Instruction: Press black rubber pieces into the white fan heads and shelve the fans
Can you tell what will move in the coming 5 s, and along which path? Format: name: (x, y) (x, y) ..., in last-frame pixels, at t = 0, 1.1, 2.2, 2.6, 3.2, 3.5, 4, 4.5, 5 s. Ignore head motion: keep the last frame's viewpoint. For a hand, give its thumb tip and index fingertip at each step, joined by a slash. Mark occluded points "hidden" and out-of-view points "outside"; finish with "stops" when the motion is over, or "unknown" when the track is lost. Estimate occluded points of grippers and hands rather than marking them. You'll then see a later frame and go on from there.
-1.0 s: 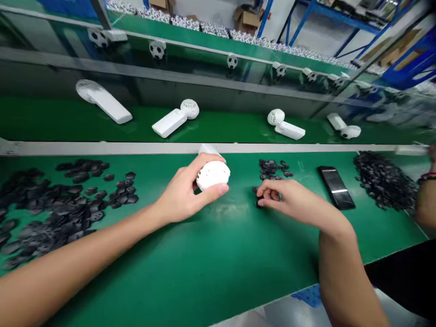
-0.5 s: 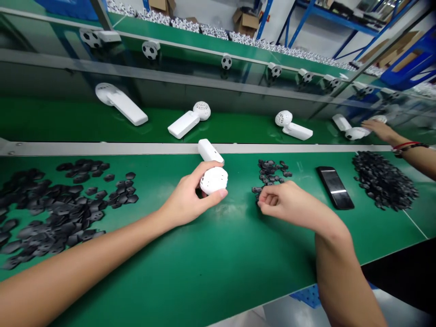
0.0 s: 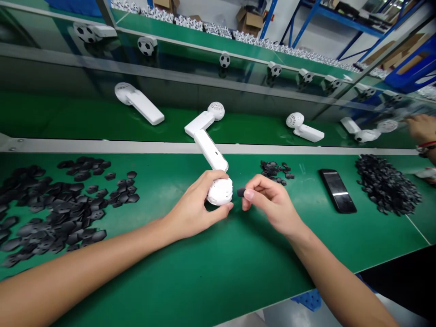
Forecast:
small black rubber piece: (241, 193) (234, 206) (236, 212) (236, 211) (235, 215) (236, 219) (233, 209) (229, 205) hidden
left hand: (228, 204)/(228, 182) (227, 201)/(228, 184) (233, 213)/(230, 187) (231, 210)/(229, 185) (230, 214)/(229, 188) (234, 219)/(231, 188) (227, 216)/(233, 188) (240, 217)/(235, 192) (227, 198)/(228, 189)
right hand: (244, 194)/(246, 199) (235, 208)/(234, 216) (237, 212)/(237, 223) (237, 211)/(237, 222) (235, 216)/(236, 225) (236, 219)/(234, 227) (235, 211)/(236, 219) (227, 209)/(235, 214) (268, 172)/(263, 174)

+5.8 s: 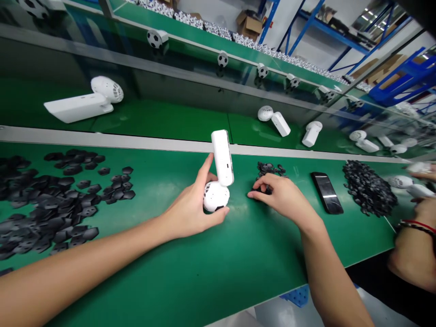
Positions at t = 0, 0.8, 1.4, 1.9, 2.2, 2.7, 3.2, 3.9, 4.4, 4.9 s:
white handheld fan: (220, 173) (220, 176) (233, 195) (251, 213) (281, 191) (343, 133) stops
white handheld fan: (87, 102) (87, 102) (87, 102) (87, 102) (87, 102) (177, 111) (191, 111) (226, 204) (213, 201) (214, 205)
small black rubber piece: (250, 193) (227, 202) hidden hidden hidden hidden hidden hidden hidden hidden
left hand: (227, 209)/(212, 154) (227, 210)/(227, 184) (233, 216)/(229, 195) (234, 217)/(219, 223) (237, 200)/(227, 193) (217, 123)/(213, 113) (194, 117)/(192, 108) (235, 213)/(235, 184) (224, 187)/(220, 173) (228, 189)/(223, 174)
right hand: (250, 194)/(255, 191) (226, 208)/(232, 205) (223, 211)/(233, 213) (257, 206)/(251, 175) (278, 169)/(276, 151) (260, 175)/(256, 177) (259, 172)/(265, 150) (278, 163)/(270, 161) (263, 174)/(257, 172) (264, 168)/(260, 171)

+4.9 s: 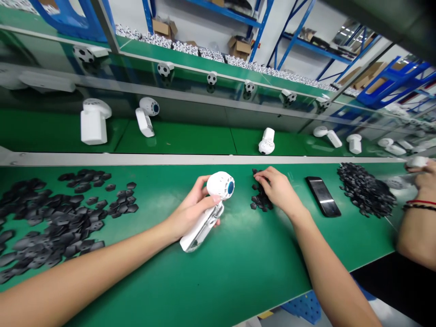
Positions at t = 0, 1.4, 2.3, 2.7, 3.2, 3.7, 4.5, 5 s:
white handheld fan: (208, 212) hidden (215, 215) (212, 212) (203, 217) (186, 204) (199, 249) (208, 262)
right hand: (258, 175)/(255, 178) (225, 198)/(232, 197) (227, 199)/(234, 203) (263, 171)/(257, 166) (231, 186)/(235, 168) (253, 169)/(247, 166) (232, 187)/(229, 189) (227, 191)/(221, 186)

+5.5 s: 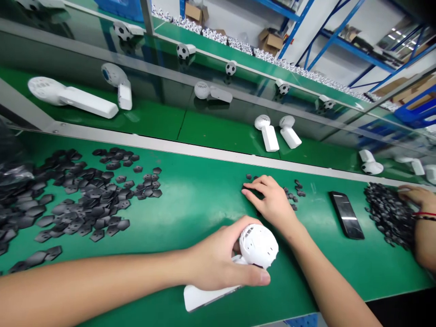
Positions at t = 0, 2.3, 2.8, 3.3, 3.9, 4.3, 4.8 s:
white handheld fan: (238, 263) hidden hidden (220, 170) (227, 174) (228, 174) (230, 178)
right hand: (245, 192)/(244, 186) (253, 191)/(259, 189) (255, 193)/(248, 194) (253, 201)/(247, 198) (241, 204)/(241, 200) (241, 202)/(244, 203) (238, 209)/(246, 210)

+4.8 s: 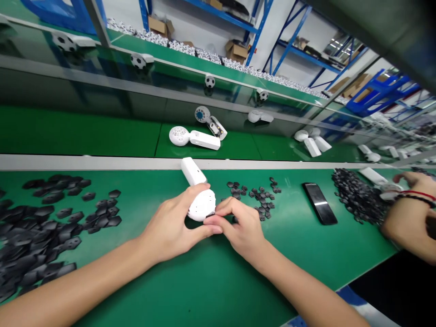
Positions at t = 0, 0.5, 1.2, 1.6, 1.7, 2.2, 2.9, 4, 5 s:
white handheld fan: (199, 190) (195, 192) (195, 189) (182, 180) (184, 181) (206, 186) (210, 192) (215, 201) (234, 226)
small black rubber piece: hidden hidden hidden (234, 196) (223, 207) (214, 222) hidden hidden hidden
left hand: (217, 226)/(207, 189) (216, 227)/(209, 190) (206, 207)/(201, 184) (205, 209)/(205, 185) (206, 213)/(207, 191) (211, 236)/(222, 207) (216, 222)/(218, 210) (209, 229)/(217, 206) (220, 234)/(221, 209)
right hand: (208, 222)/(217, 222) (207, 222)/(208, 195) (244, 186)/(251, 193) (235, 195)/(235, 204) (225, 208)/(228, 216) (212, 228)/(212, 232) (239, 202)/(232, 203) (213, 227)/(217, 222) (218, 223)/(221, 222)

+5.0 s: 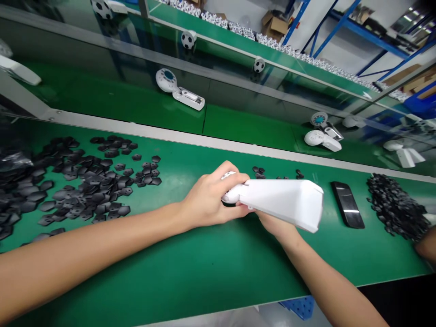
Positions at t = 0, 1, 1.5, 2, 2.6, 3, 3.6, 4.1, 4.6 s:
white handheld fan: (271, 199) (266, 97) (305, 112) stops
white handheld fan: (181, 92) (181, 92) (201, 69) hidden (237, 177) (236, 175) (236, 176) stops
left hand: (247, 207)/(251, 186) (245, 204)/(253, 187) (223, 154)/(223, 150) (235, 175)/(228, 164) (234, 167)/(229, 185) (236, 168)/(232, 178) stops
right hand: (243, 199)/(244, 200) (258, 118)/(260, 114) (214, 110)/(221, 118) (273, 165)/(266, 170) (265, 175)/(264, 177) (266, 171)/(261, 165) (262, 166)/(254, 167) (271, 163)/(265, 159) (259, 202)/(260, 201)

